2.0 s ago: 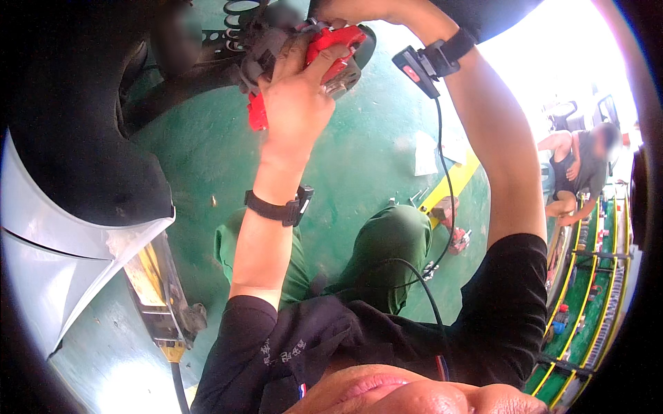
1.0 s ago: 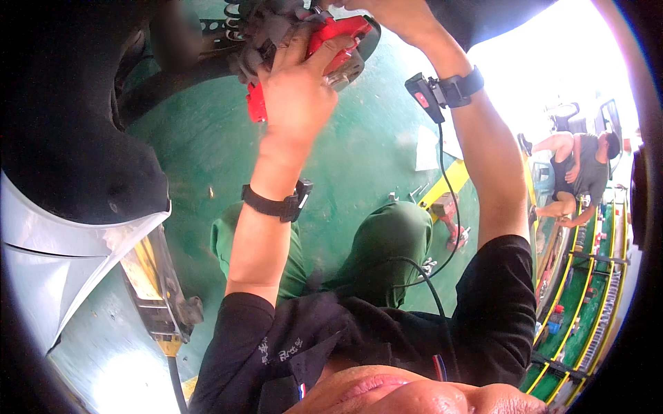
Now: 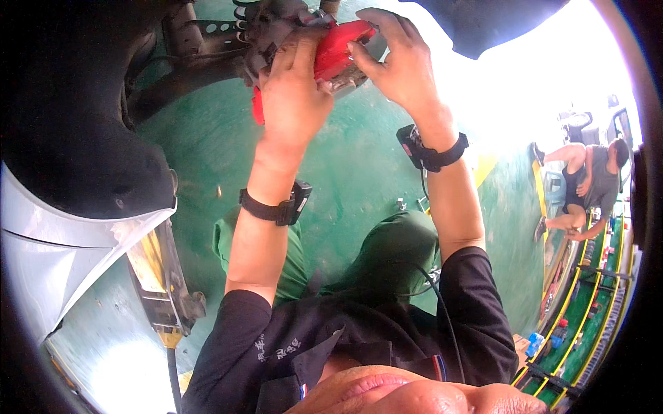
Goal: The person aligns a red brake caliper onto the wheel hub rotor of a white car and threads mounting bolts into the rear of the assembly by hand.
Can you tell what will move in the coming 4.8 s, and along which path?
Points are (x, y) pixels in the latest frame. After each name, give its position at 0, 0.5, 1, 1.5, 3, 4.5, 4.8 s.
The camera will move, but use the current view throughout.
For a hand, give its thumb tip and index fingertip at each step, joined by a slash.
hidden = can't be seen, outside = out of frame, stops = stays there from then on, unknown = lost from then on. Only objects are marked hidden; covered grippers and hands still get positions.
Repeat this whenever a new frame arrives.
red brake caliper cover: (323, 60) (326, 58) (302, 72) (297, 79) (306, 83) (224, 77) (226, 79)
left hand: (322, 78)/(317, 35) (329, 72)/(328, 34) (291, 6)/outside (274, 13)/(277, 10) (290, 16)/(281, 12) outside outside
right hand: (359, 42)/(363, 17) (356, 49)/(354, 22) (335, 44)/(336, 25) (313, 44)/(312, 29) (309, 35)/(306, 28) (265, 22)/(256, 12) (263, 26)/(256, 13)

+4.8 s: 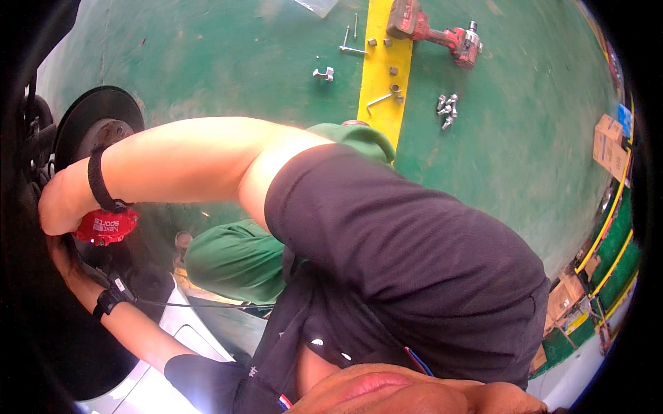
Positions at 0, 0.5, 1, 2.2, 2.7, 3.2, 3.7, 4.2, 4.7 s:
red brake caliper cover: (106, 224) (104, 216) (90, 213) (93, 207) (95, 213) (94, 211) (78, 228) (78, 228) (99, 217)
small silver clamp bracket: (323, 73) (323, 73) hidden hidden hidden (115, 303) (111, 291) hidden hidden
left hand: (54, 221)/(54, 210) (52, 213)/(52, 202) (63, 227)/(60, 215) (125, 229)/(120, 221) (124, 231)/(119, 223) (125, 227)/(120, 219) (114, 242)/(107, 232) (121, 219)/(118, 211) (128, 197)/(123, 188)
right hand: (70, 224)/(64, 222) (67, 220)/(64, 217) (61, 200)/(54, 189) (334, 60)/(326, 42) (270, 37)/(279, 30) (115, 235)/(106, 219) (104, 242)/(100, 228) (33, 246)/(29, 236) (52, 195)/(48, 190)

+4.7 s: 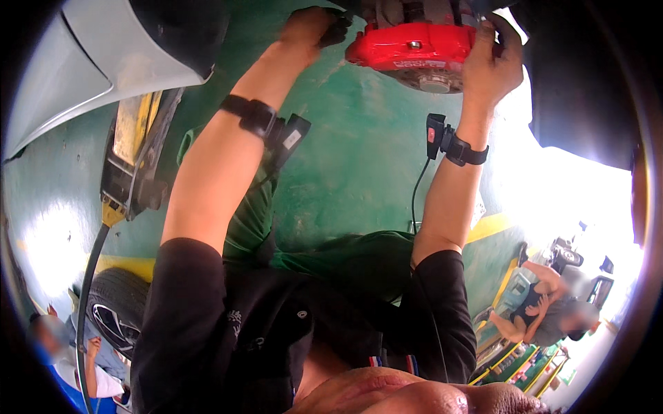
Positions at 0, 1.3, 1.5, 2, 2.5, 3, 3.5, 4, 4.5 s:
left hand: (339, 29)/(345, 21) (357, 36)/(364, 35) (361, 30)/(370, 27) (354, 28)/(365, 28) (350, 23)/(360, 22) (349, 19)/(355, 24) (346, 21)/(355, 28) (357, 20)/(356, 37) (354, 20)/(361, 31)
right hand: (485, 23)/(488, 16) (499, 36)/(493, 22) stops

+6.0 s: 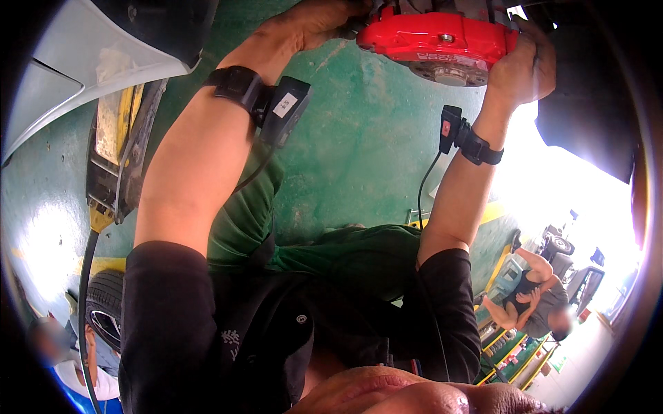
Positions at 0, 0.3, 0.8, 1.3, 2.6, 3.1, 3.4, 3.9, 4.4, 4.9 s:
left hand: (370, 5)/(381, 10) (366, 10)/(377, 11) (361, 18)/(368, 11) (369, 11)/(374, 4) (374, 8)/(384, 10) outside/(394, 2) outside/(390, 3) outside/(391, 3) (371, 6)/(380, 13) (379, 49)/(376, 14)

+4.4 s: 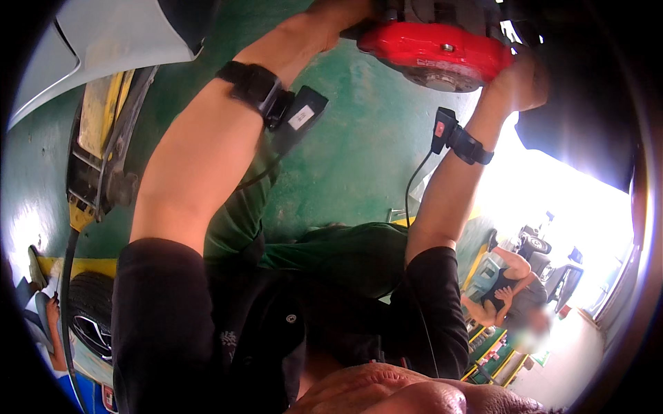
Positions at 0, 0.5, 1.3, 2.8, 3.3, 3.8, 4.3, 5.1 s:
red brake caliper cover: (437, 50) (438, 48) (412, 32) outside outside outside (344, 5) (426, 46)
thin metal hex key: hidden hidden hidden (397, 207) (397, 207) (413, 190) (472, 147) (487, 50)
left hand: (372, 11)/(378, 18) (377, 53)/(376, 19) (361, 47)/(360, 20) outside outside outside (313, 32)/(322, 11) (358, 51)/(362, 37)
right hand: (522, 55)/(515, 42) (520, 57)/(514, 42) (566, 129)/(560, 116) (387, 208)/(388, 212) (378, 202)/(379, 206) (407, 195)/(406, 187) (471, 160)/(461, 147) (503, 55)/(480, 41)

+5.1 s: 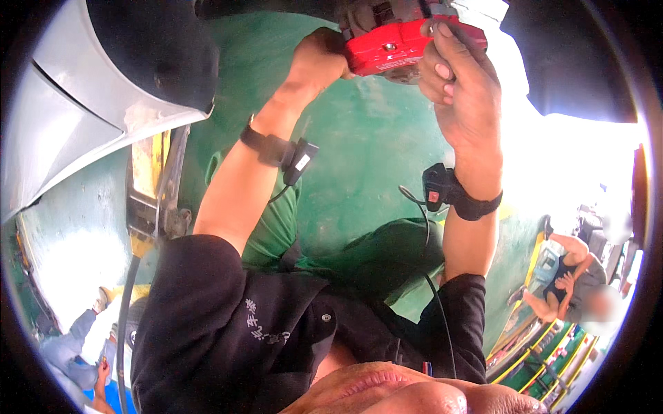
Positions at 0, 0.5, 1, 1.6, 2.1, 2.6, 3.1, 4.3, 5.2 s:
thin metal hex key: (432, 29) (411, 82) (389, 85) (366, 89) (352, 81) (358, 83) (361, 75) hidden (332, 89)
left hand: (344, 72)/(345, 57) (347, 71)/(351, 56) (347, 62)/(350, 51) (347, 56)/(357, 49) (345, 63)/(355, 53) (349, 65)/(359, 49) (348, 63)/(357, 51) (327, 30)/(341, 39) (323, 29)/(333, 35)
right hand: (444, 27)/(419, 25) (420, 61)/(398, 71) (390, 77)/(376, 82) (365, 91)/(368, 87) (350, 89)/(344, 76) (362, 88)/(355, 96) (361, 81)/(362, 89) (336, 77)/(342, 77) (332, 83)/(328, 96)

